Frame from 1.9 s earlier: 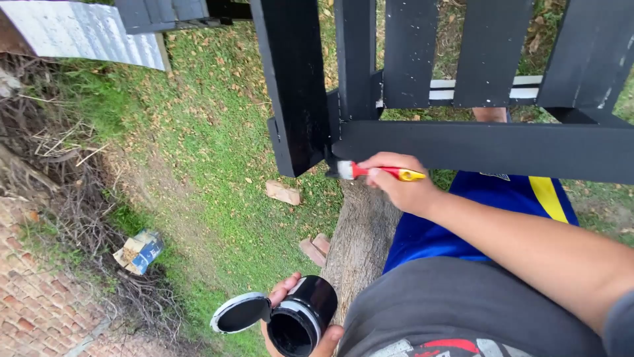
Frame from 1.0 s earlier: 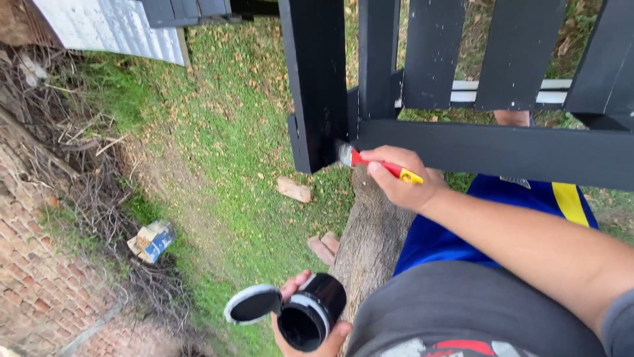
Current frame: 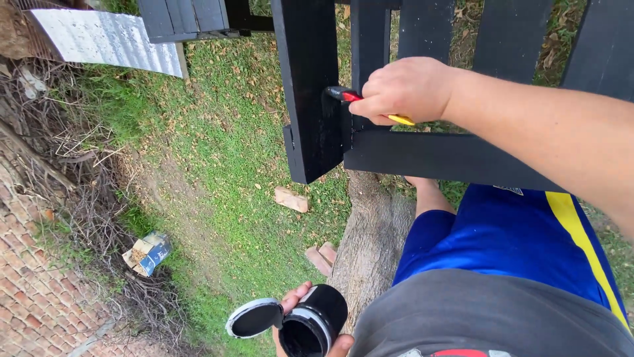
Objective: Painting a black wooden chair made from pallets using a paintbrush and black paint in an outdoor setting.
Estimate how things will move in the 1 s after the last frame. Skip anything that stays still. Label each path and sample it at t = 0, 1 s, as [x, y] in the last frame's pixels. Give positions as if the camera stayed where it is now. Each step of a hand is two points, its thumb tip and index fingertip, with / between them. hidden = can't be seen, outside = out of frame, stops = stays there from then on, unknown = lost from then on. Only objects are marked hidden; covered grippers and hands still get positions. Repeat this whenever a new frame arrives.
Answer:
red-handled paintbrush: [365, 102] [394, 43]
right hand: [382, 103]/[384, 115] [400, 41]/[381, 42]

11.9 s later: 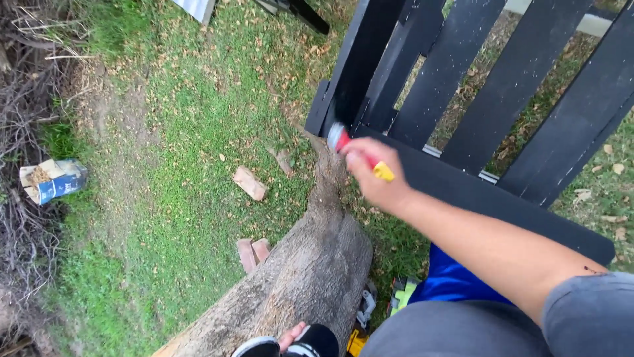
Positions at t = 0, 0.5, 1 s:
red-handled paintbrush: [357, 153] [329, 198] [596, 248]
right hand: [349, 157]/[341, 155] [332, 206]/[323, 210] [589, 257]/[574, 247]

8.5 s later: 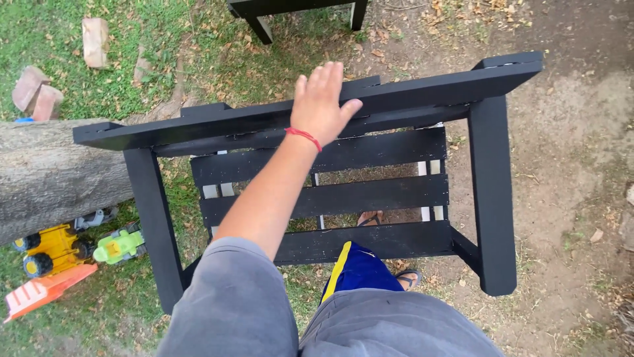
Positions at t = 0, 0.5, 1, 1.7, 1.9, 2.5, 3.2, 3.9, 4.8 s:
left hand: [358, 100]/[339, 66] [380, 117]/[356, 80] [360, 352]/[343, 337] outside outside outside outside outside outside

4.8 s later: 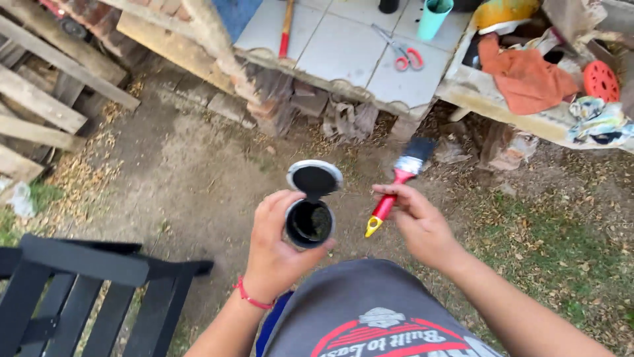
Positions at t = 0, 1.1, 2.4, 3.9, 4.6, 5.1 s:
red-handled paintbrush: [398, 182] outside stops
black paint jar with flip lid: [308, 222] [278, 20] [334, 13] outside stops
teal cup with small brush: [434, 17] [434, 17] [434, 17] outside outside outside
left hand: [330, 242]/[302, 199] [288, 28]/[280, 11] [342, 26]/[336, 4] outside outside outside
right hand: [395, 212]/[382, 190] [348, 4]/[351, 1] [428, 36]/[436, 6] outside outside outside

